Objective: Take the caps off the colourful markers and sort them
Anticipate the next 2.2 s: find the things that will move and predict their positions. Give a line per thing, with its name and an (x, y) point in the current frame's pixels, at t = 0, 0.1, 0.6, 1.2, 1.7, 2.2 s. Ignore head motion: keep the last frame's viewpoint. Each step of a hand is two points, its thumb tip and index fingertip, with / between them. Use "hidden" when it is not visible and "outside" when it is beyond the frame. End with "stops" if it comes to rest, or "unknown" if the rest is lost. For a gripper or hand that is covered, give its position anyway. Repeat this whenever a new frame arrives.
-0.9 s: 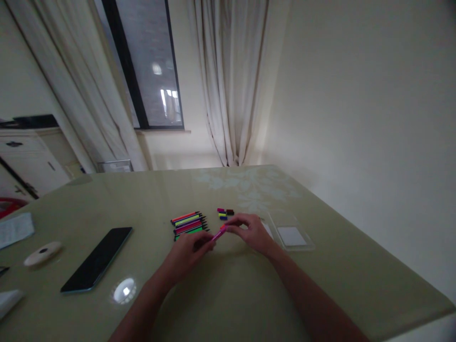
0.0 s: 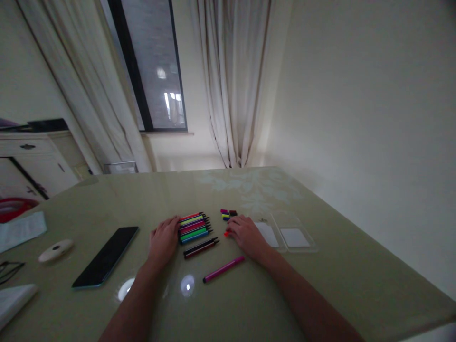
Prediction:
orange marker: (188, 218) (188, 217) (188, 217) (185, 213) (211, 220) (215, 227)
orange marker cap: (227, 234) (228, 230) (229, 228) (230, 221) (231, 217) (226, 226)
left hand: (177, 223)/(180, 217) (178, 224)/(180, 220) (179, 225)/(181, 222) (175, 215)/(176, 213) (202, 222)/(201, 219) (211, 228)/(211, 224)
right hand: (230, 231)/(227, 232) (229, 229)/(227, 229) (230, 227)/(227, 226) (230, 221)/(228, 220) (232, 217)/(230, 216) (229, 226)/(227, 224)

